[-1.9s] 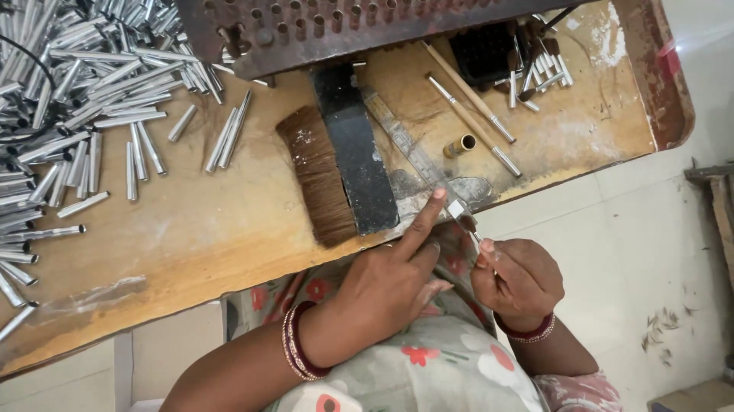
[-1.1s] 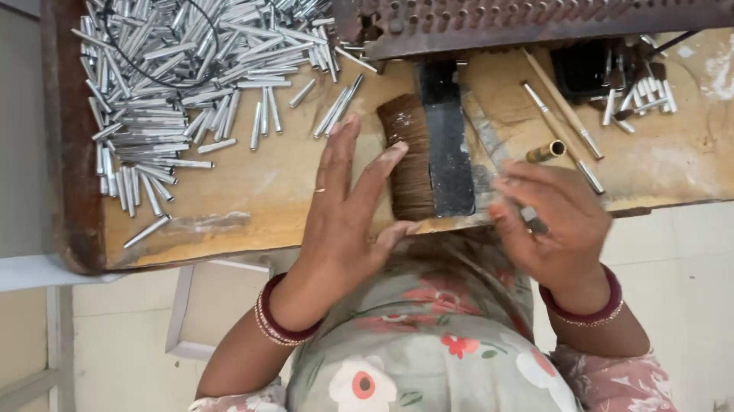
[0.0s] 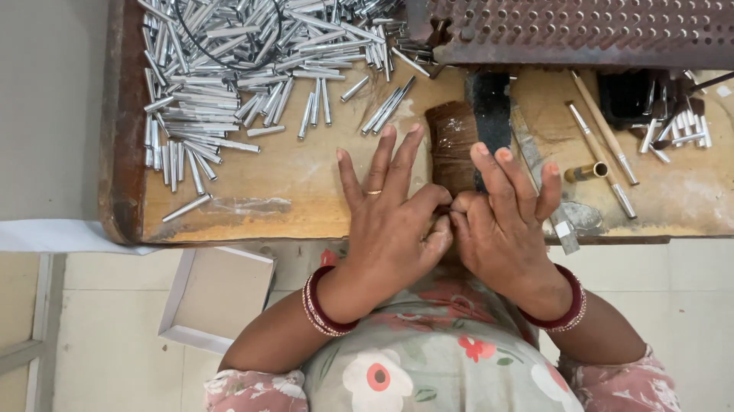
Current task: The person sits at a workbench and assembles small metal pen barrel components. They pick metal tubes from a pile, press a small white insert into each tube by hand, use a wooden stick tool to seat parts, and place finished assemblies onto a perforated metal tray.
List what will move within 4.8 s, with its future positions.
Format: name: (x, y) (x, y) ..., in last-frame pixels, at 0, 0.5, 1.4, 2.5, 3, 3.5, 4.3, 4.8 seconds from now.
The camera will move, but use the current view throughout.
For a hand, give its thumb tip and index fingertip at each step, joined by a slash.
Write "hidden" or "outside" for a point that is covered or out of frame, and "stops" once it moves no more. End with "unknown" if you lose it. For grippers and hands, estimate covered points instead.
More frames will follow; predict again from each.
short brass cylinder: (586, 172) (586, 172) (586, 172) (586, 172) (586, 172) (610, 154) stops
small tuft of brown bristles: hidden (493, 230) (524, 235) (616, 160) hidden hidden hidden hidden
left hand: (441, 223)/(440, 205) (473, 232)/(463, 209) (525, 249)/(515, 255) (566, 172)/(645, 83) unknown
right hand: (457, 205)/(467, 207) (519, 239)/(534, 228) (515, 279)/(541, 222) (604, 169)/(622, 147) (578, 188)/(657, 131) (591, 161)/(610, 146) (581, 159)/(610, 151) (578, 160)/(605, 152)

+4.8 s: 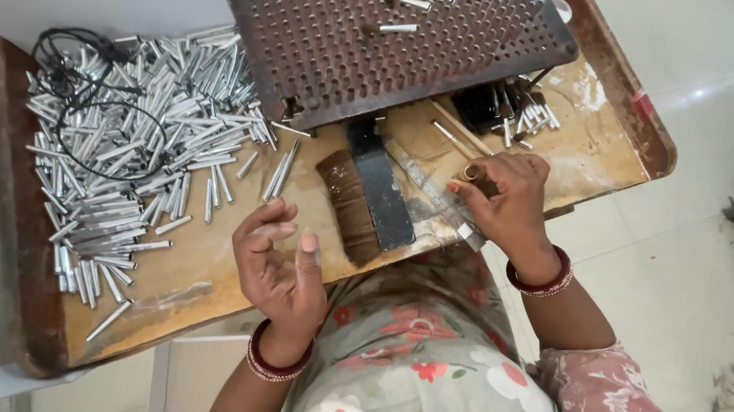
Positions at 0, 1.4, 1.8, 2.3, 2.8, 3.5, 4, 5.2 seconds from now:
silver metal tube: (109, 320) (109, 320) (109, 320) (105, 316) (368, 284) (416, 287) (408, 293) (414, 257)
short brass cylinder: (469, 174) (458, 185) stops
small tuft of brown bristles: hidden (452, 253) (453, 251) (497, 207) (426, 258) (441, 281) hidden hidden
left hand: (308, 235)/(287, 230) (441, 257)/(438, 263) (428, 263)/(422, 265) (116, 321)/(108, 319) (349, 293)/(353, 270) (398, 293)/(401, 273) (395, 294)/(396, 279) (358, 258)/(364, 228)
right hand: (450, 185)/(468, 172) (467, 273)/(467, 235) (457, 247)/(468, 240) (506, 222)/(499, 216) (449, 263)/(446, 249) (453, 277)/(452, 267) (421, 309)/(430, 266) (436, 263)/(442, 249)

